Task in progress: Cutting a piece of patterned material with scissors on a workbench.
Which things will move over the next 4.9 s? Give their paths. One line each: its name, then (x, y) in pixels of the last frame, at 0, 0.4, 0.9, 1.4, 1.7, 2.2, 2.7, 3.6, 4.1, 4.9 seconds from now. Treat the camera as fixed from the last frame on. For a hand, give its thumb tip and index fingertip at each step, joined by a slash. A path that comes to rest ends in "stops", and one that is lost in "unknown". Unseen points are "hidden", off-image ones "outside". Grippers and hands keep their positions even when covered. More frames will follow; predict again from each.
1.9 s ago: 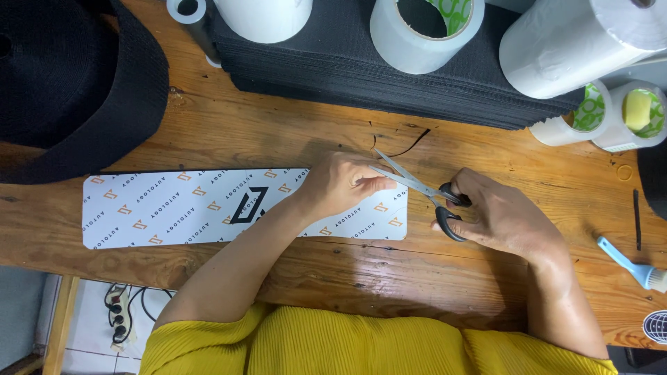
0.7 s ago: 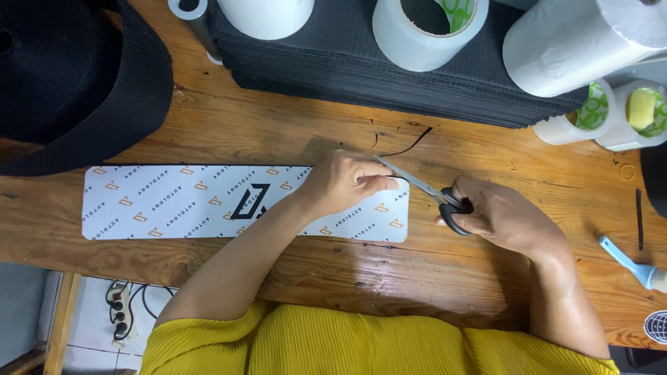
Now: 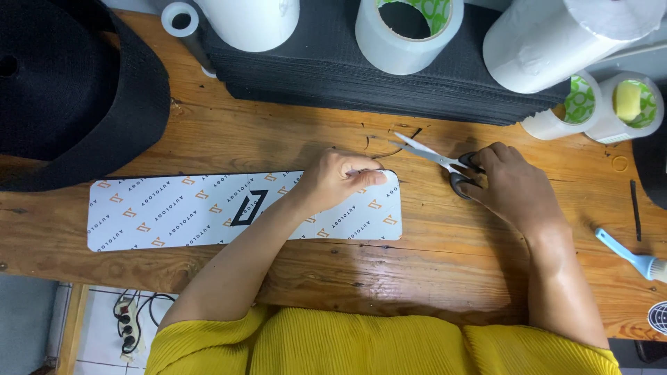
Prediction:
white logo-patterned strip with black backing: (248, 207) (255, 208) (276, 214) (281, 240) (292, 251) (290, 247) (289, 245) (288, 257) (288, 259) (292, 267)
left hand: (383, 179)/(380, 179) (384, 161)/(384, 163) (385, 128)/(385, 126) (359, 127)/(358, 133) (345, 123)/(341, 135) (352, 123)/(355, 130) (354, 131)/(352, 131) (344, 138)/(334, 154) (337, 137)/(330, 157) (358, 149)/(344, 171)
right hand: (458, 186)/(473, 166) (466, 179)/(477, 153) (408, 201)/(414, 177) (399, 172)/(408, 177) (398, 158)/(401, 167) (397, 152)/(400, 160) (397, 150)/(399, 159) (381, 142)/(382, 147) (377, 142)/(377, 149) (403, 177)/(404, 160)

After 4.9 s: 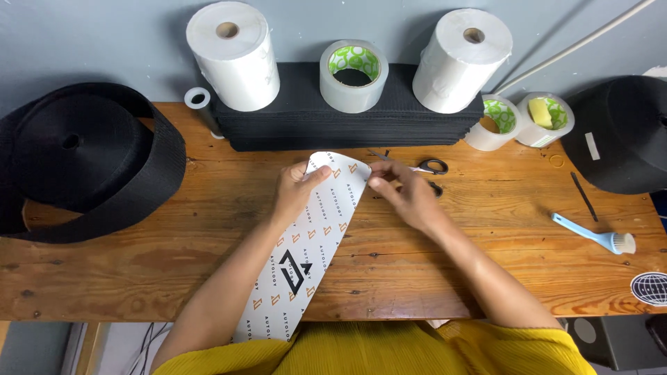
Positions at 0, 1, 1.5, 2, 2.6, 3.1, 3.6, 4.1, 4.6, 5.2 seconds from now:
white logo-patterned strip with black backing: (293, 271) (287, 277) (283, 248) (292, 261) stops
black-handled scissors: (416, 170) (416, 170) (416, 170) (416, 170) (416, 170) (416, 170) (414, 160) (375, 186) stops
left hand: (334, 165)/(326, 185) (318, 168)/(314, 189) (307, 143)/(294, 167) (322, 159)/(316, 176) (319, 158)/(315, 176) (318, 160)/(313, 177) (315, 160)/(311, 178) (318, 162)/(312, 181) (317, 164)/(314, 179) (323, 163)/(315, 182)
right hand: (372, 183)/(372, 172) (348, 171)/(350, 178) (333, 146)/(338, 153) (349, 157)/(351, 164) (379, 162)/(382, 159) (430, 188)/(435, 167) (424, 182)/(419, 168) (366, 209)/(381, 193) stops

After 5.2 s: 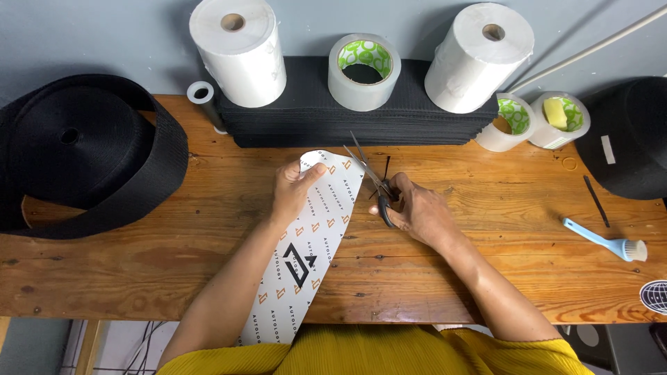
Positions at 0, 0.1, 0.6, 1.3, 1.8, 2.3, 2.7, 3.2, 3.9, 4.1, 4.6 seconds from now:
black-handled scissors: (379, 184) (379, 185) (379, 185) (378, 185) (378, 185) (380, 186) (386, 188) (421, 177) (445, 180) (447, 189) (447, 189)
left hand: (331, 162)/(323, 182) (330, 162)/(324, 182) (330, 162)/(323, 181) (327, 162)/(324, 180) (327, 163)/(324, 178) (329, 163)/(325, 179) (326, 165)/(322, 181) (330, 162)/(323, 181) (352, 166)/(336, 188) (350, 168)/(335, 187) (356, 167)/(342, 183)
right hand: (376, 209)/(392, 193) (376, 209)/(393, 193) (378, 207)/(393, 193) (372, 209)/(391, 195) (370, 208)/(393, 198) (373, 209)/(394, 198) (385, 206)/(401, 200) (423, 197)/(432, 188) (456, 171)/(452, 159) (414, 178)/(414, 160) (408, 182)/(411, 175)

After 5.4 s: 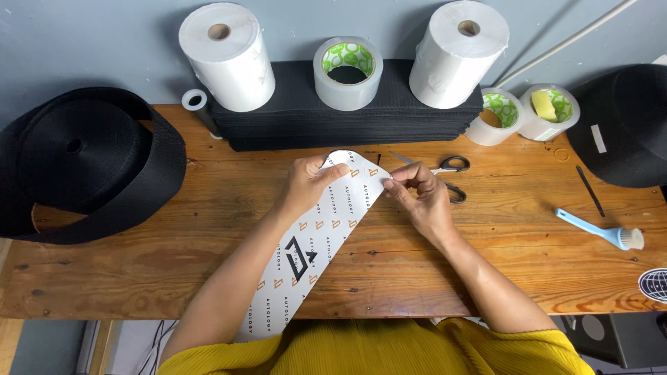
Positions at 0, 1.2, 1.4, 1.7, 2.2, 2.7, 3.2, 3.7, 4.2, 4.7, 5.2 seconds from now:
white logo-patterned strip with black backing: (298, 257) (296, 268) (296, 266) (320, 224) (377, 179) (374, 173) (369, 170) (375, 172) (374, 172) (386, 174) (386, 178)
left hand: (353, 167)/(338, 187) (373, 186)/(357, 195) (379, 183)/(374, 169) (338, 206)/(324, 202) (265, 203)/(268, 184) (257, 180)/(253, 179) (251, 171)/(240, 186) (257, 166)/(255, 179) (254, 167)/(254, 177) (263, 166)/(261, 178) (271, 171)/(268, 180)
right hand: (386, 184)/(391, 180) (379, 182)/(388, 183) (380, 181)/(387, 185) (421, 154)/(427, 159) (506, 136)/(510, 142) (500, 139)/(503, 146) (493, 139)/(496, 146) (489, 140)/(492, 148) (492, 144)/(499, 157) (497, 144)/(501, 154) (497, 150)/(500, 161)

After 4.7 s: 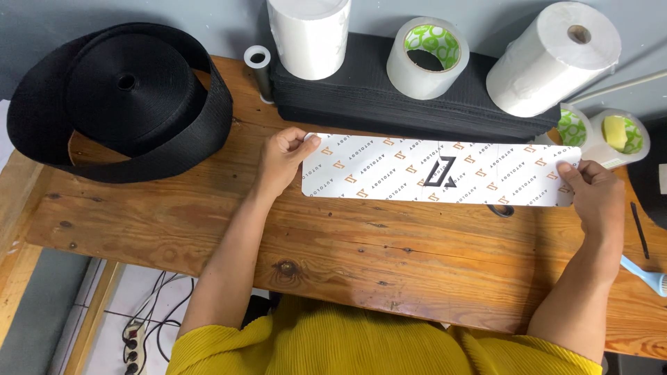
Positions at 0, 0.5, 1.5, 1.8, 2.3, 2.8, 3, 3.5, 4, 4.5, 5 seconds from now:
white logo-patterned strip with black backing: (440, 172) (436, 176) (428, 166) (428, 168) (426, 169) (430, 168) (428, 170) (428, 171) (426, 170) (428, 166) (422, 173)
left hand: (318, 139)/(313, 151) (321, 147)/(316, 155) (304, 168)/(305, 150) (306, 181)/(317, 166) (303, 169)/(312, 161) (306, 174)/(305, 141) (305, 177)/(307, 141) (303, 175)/(315, 168) (305, 180)/(305, 145) (303, 163)/(297, 170) (293, 160)/(291, 163)
right hand: (561, 164)/(562, 174) (556, 169)/(556, 181) (547, 162)/(548, 166) (549, 163)/(550, 171) (547, 164)/(547, 170) (554, 164)/(557, 175) (550, 165)/(553, 176) (550, 166)/(551, 173) (551, 171)/(555, 186) (554, 176)/(553, 169) (549, 193)/(556, 189)

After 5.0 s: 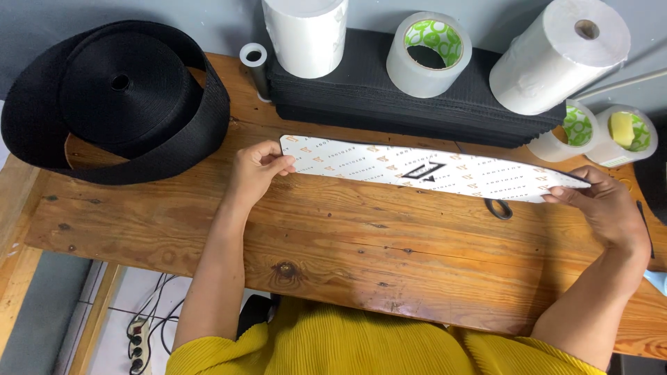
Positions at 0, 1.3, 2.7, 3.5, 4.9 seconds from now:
white logo-patterned strip with black backing: (424, 171) (420, 184) (421, 187) (424, 189) (423, 192)
right hand: (554, 191)/(562, 187) (538, 219)/(538, 218) (537, 221)/(537, 210) (543, 223)/(543, 211) (540, 220)/(539, 215)

